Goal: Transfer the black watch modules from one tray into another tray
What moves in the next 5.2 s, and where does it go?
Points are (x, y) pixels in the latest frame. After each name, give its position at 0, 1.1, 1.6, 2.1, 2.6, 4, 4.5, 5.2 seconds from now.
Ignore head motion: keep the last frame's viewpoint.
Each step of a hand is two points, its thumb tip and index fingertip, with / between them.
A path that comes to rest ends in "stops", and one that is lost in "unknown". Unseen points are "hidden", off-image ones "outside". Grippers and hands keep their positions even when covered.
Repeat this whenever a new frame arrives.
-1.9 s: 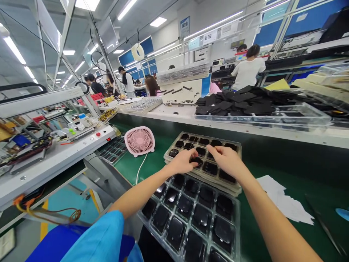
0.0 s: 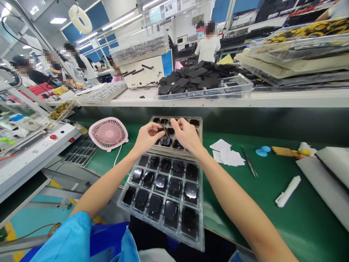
black watch module: (165, 131) (152, 130) hidden hidden hidden (152, 129) stops
black watch module: (160, 130) (160, 130) (160, 130) (158, 129) (176, 122) (160, 130) stops
black watch module: (164, 121) (164, 121) (164, 121) (164, 121) hidden (163, 120) (178, 120) (163, 120)
left hand: (165, 132)/(162, 130) (156, 133)/(156, 133) (161, 129)/(158, 126) (160, 132)/(159, 129) (188, 124)/(180, 121) (164, 123)/(163, 120) (187, 122)/(181, 119) (163, 120)/(164, 118)
right hand: (170, 119)/(177, 131) (200, 99)/(201, 121) (187, 105)/(196, 123) (186, 108)/(194, 125) (179, 112)/(182, 126) (188, 108)/(195, 126) (179, 113)/(182, 124) (190, 105)/(194, 121)

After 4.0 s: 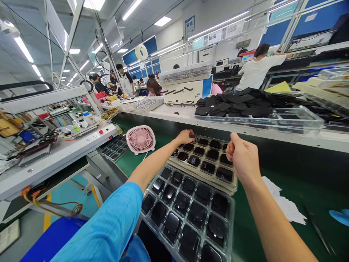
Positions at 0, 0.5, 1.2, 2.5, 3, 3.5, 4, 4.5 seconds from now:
black watch module: (181, 146) (181, 146) (181, 146) (181, 146) (181, 146) (181, 146) (180, 142) (196, 140)
black watch module: (193, 136) (215, 141) (193, 136) hidden (198, 138) stops
black watch module: hidden hidden hidden (203, 143) (184, 129) (186, 135) stops
left hand: (193, 139)/(193, 135) (226, 145)/(218, 140) (193, 136)/(194, 134) (206, 147)/(202, 141) (186, 130)/(187, 127) (182, 133)/(181, 133) (179, 141)/(178, 139) (196, 140)/(192, 136)
right hand: (230, 131)/(234, 151) (218, 134)/(218, 146) (232, 128)/(233, 146) (207, 138)/(210, 150) (232, 129)/(231, 147) (233, 128)/(231, 148) (225, 131)/(229, 150) (212, 135)/(220, 152)

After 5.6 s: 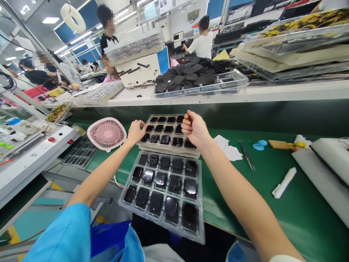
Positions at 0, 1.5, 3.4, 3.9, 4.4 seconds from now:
black watch module: (145, 137) (167, 126) (145, 137) stops
left hand: (146, 126)/(145, 128) (170, 126)/(161, 122) unknown
right hand: (186, 109)/(189, 118) (184, 107)/(183, 125) (189, 99)/(193, 119) (190, 99)/(194, 119) (187, 100)/(192, 123)

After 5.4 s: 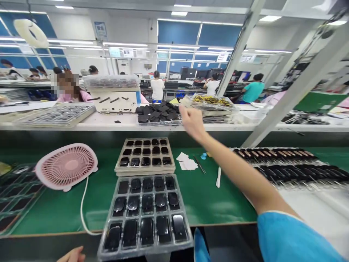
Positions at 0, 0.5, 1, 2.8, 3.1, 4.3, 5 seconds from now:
right hand: (179, 103)/(188, 119) (213, 83)/(215, 89) (257, 98)/(269, 101) unknown

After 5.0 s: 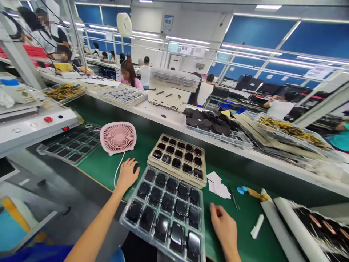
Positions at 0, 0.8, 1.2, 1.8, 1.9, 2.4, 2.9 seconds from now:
right hand: (214, 200)/(215, 209) (211, 203)/(211, 213) (212, 203)/(211, 212) (213, 203)/(212, 212) (213, 203)/(211, 212) (210, 203)/(211, 212) (225, 185)/(226, 192)

